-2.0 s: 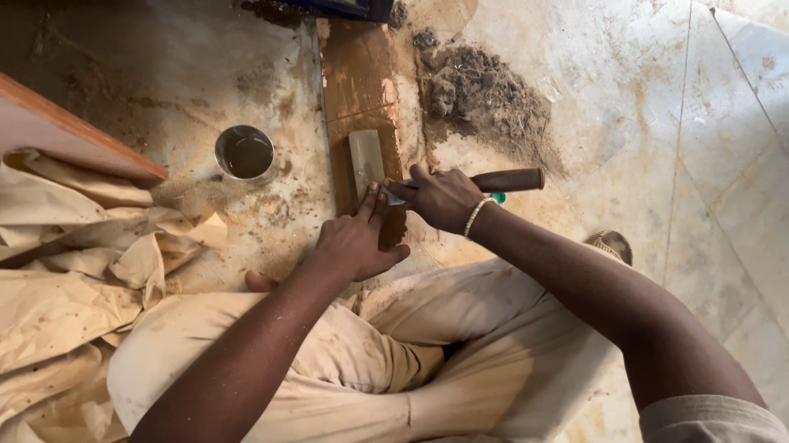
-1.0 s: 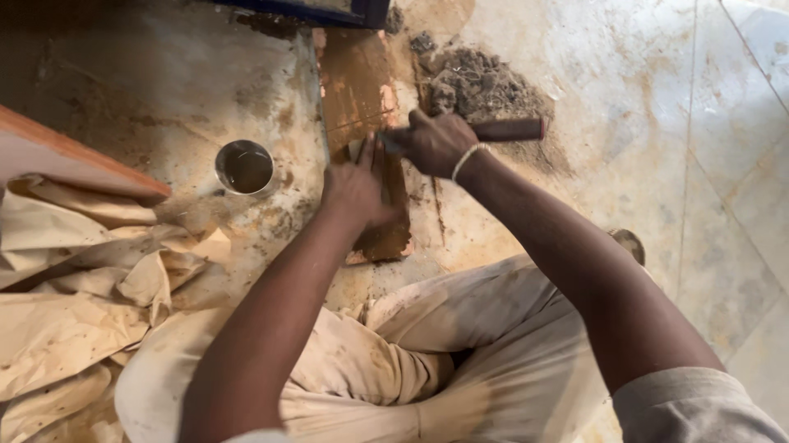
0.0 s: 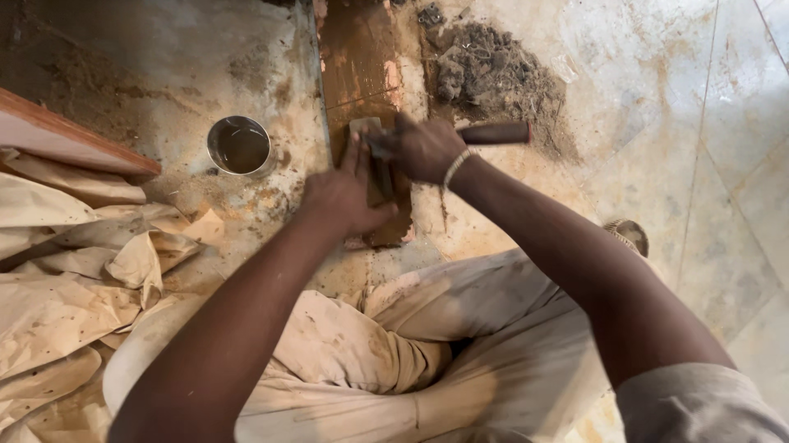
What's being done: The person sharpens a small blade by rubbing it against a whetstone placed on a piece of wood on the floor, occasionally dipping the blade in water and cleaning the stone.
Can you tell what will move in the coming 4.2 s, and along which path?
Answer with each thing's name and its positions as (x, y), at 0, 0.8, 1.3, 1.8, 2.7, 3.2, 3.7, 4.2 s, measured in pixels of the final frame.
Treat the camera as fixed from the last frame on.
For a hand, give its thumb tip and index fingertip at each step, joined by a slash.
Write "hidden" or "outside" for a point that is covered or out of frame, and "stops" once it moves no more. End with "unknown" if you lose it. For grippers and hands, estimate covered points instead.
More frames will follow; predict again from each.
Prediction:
chisel with dark brown handle: (454, 137) (455, 149) (448, 125) (450, 131) (443, 118) (447, 152) (450, 165) (447, 124)
left hand: (397, 214)/(361, 136) (389, 241)/(354, 163) (403, 205)/(355, 126) (398, 219)/(359, 138) (389, 206)/(350, 123) (393, 243)/(355, 162) (393, 242)/(355, 164) (389, 211)/(355, 128)
right hand: (381, 154)/(365, 137) (387, 167)/(360, 151) (380, 142)/(361, 120) (382, 150)/(360, 127) (373, 144)/(357, 118) (382, 185)/(359, 159) (384, 180)/(367, 159) (376, 144)/(361, 121)

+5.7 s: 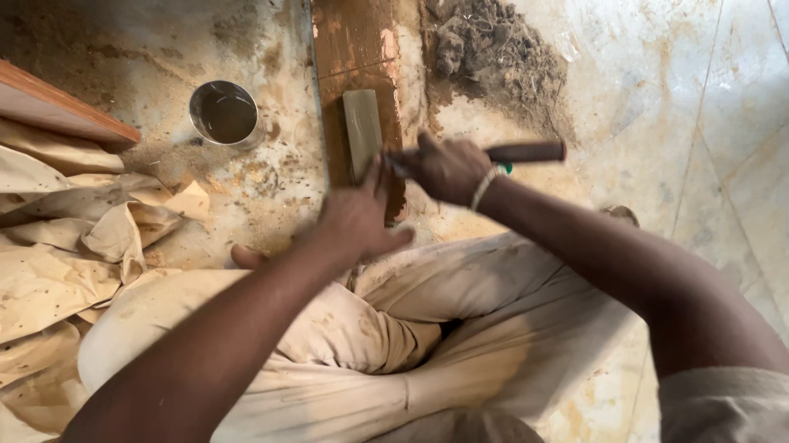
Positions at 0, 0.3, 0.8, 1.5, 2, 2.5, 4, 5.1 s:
chisel with dark brown handle: (476, 156) (472, 116) (469, 108) (471, 103) (465, 95) (469, 170) (465, 106) (480, 92)
left hand: (407, 242)/(379, 160) (421, 188)/(379, 109) (404, 190)/(373, 105) (407, 194)/(374, 106) (403, 181)/(367, 93) (409, 243)/(379, 158) (406, 191)/(353, 100) (398, 183)/(376, 102)
right hand: (398, 173)/(385, 150) (394, 122)/(381, 101) (391, 127)/(375, 101) (388, 108)/(377, 89) (393, 108)/(372, 79) (392, 185)/(384, 166) (383, 117)/(371, 93) (398, 108)/(388, 86)

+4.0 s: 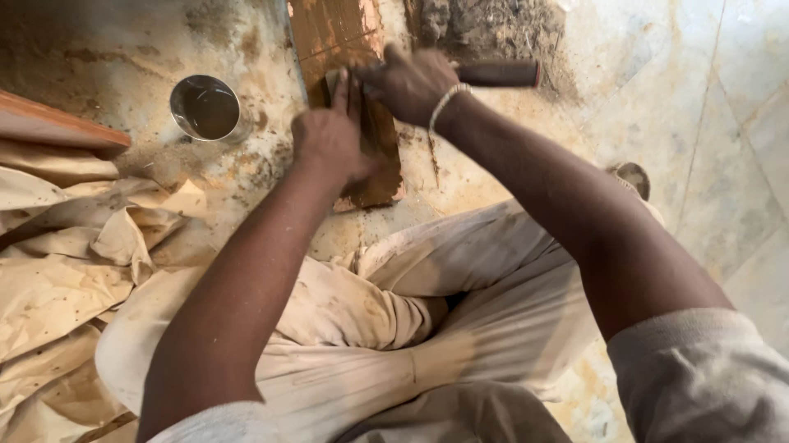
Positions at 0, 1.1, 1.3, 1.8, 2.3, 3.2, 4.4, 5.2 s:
chisel with dark brown handle: (449, 76) (463, 60) (467, 127) (464, 124) (471, 138) (457, 127) (464, 147) (438, 116)
left hand: (395, 170)/(335, 82) (387, 162)/(358, 82) (394, 216)/(369, 136) (386, 211)/(362, 126) (388, 235)/(370, 152) (377, 227)/(359, 147) (388, 230)/(364, 171) (380, 227)/(360, 139)
right hand: (366, 96)/(351, 72) (379, 85)/(368, 64) (386, 141)/(378, 124) (391, 144)/(371, 127) (402, 152)/(370, 138) (388, 151)/(358, 140) (417, 163)/(416, 160) (402, 147)/(371, 132)

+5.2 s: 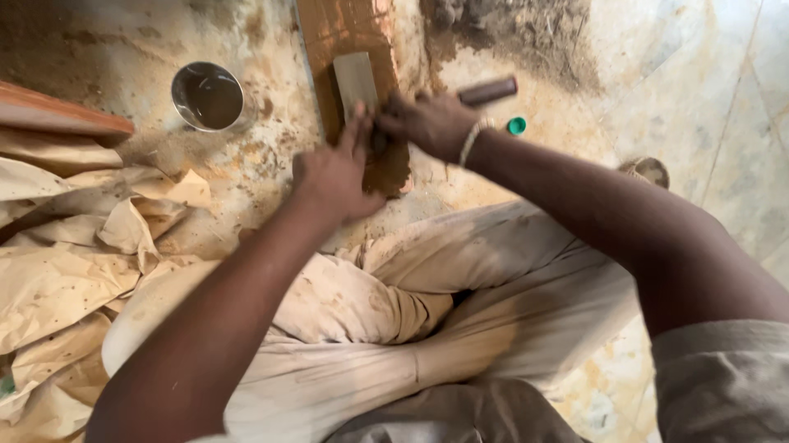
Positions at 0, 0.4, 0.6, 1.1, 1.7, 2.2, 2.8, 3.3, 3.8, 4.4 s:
chisel with dark brown handle: (444, 105) (427, 51) (446, 116) (431, 34) (443, 130) (443, 110) (437, 38) (451, 95) (451, 113) (453, 123)
left hand: (383, 219)/(364, 129) (372, 159)/(337, 68) (380, 216)/(357, 128) (373, 137)/(341, 39) (388, 205)/(365, 127) (405, 185)/(368, 112) (399, 139)/(355, 48) (397, 183)/(368, 90) (379, 196)/(367, 115) (372, 226)/(374, 132)
right hand: (407, 137)/(375, 121) (376, 77)/(354, 63) (400, 136)/(374, 124) (377, 58)/(361, 45) (391, 147)/(369, 133) (391, 124)/(373, 115) (392, 62)/(361, 50) (413, 107)/(371, 89) (407, 128)/(370, 107) (408, 145)/(381, 138)

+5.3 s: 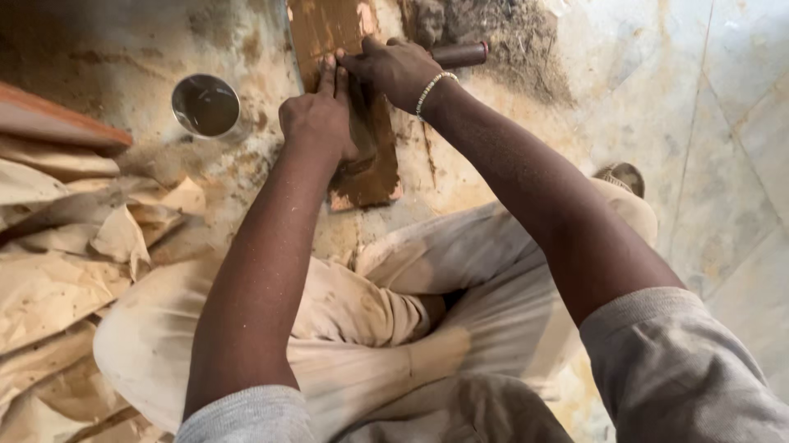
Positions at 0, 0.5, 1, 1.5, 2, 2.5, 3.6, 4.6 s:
chisel with dark brown handle: (417, 60) (445, 152) (441, 118) (441, 117) (423, 56) (429, 70) (452, 53) (449, 58)
left hand: (355, 165)/(335, 67) (375, 214)/(360, 141) (384, 206)/(358, 132) (388, 211)/(366, 134) (383, 160)/(344, 84) (379, 171)/(341, 88) (392, 162)/(366, 89) (392, 154)/(357, 68)
right hand: (373, 69)/(339, 53) (402, 148)/(381, 145) (381, 151)/(361, 123) (378, 153)/(360, 133) (359, 89)/(345, 77) (360, 96)/(344, 82) (375, 74)/(359, 62) (370, 90)/(356, 66)

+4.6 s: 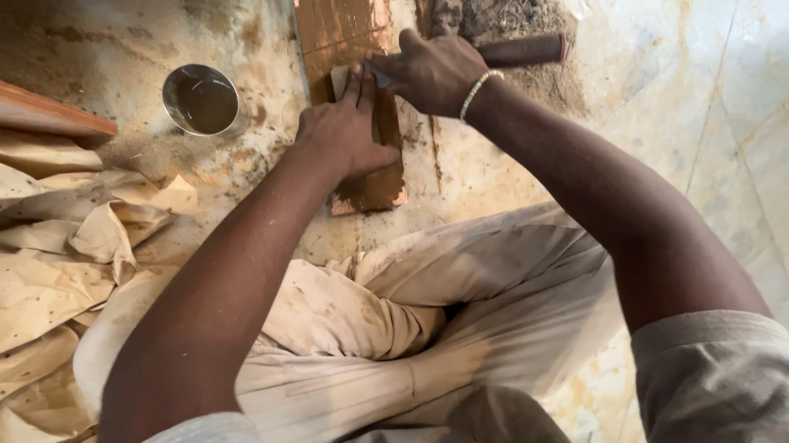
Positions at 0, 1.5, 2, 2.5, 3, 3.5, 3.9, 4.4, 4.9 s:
chisel with dark brown handle: (469, 58) (464, 188) (433, 205) (446, 199) (439, 205) (443, 192) (443, 196) (442, 198) (438, 193)
left hand: (401, 159)/(367, 62) (322, 145)/(320, 119) (389, 126)/(376, 145) (378, 131)/(376, 126) (408, 160)/(405, 109) (398, 161)/(396, 103) (402, 176)/(398, 117) (397, 177)/(393, 114) (402, 170)/(399, 116)
right hand: (380, 88)/(365, 61) (437, 197)/(417, 194) (421, 162)/(403, 185) (441, 153)/(419, 179) (441, 159)/(417, 180) (446, 152)/(426, 172) (444, 153)/(427, 181) (443, 153)/(430, 183) (440, 153)/(423, 181)

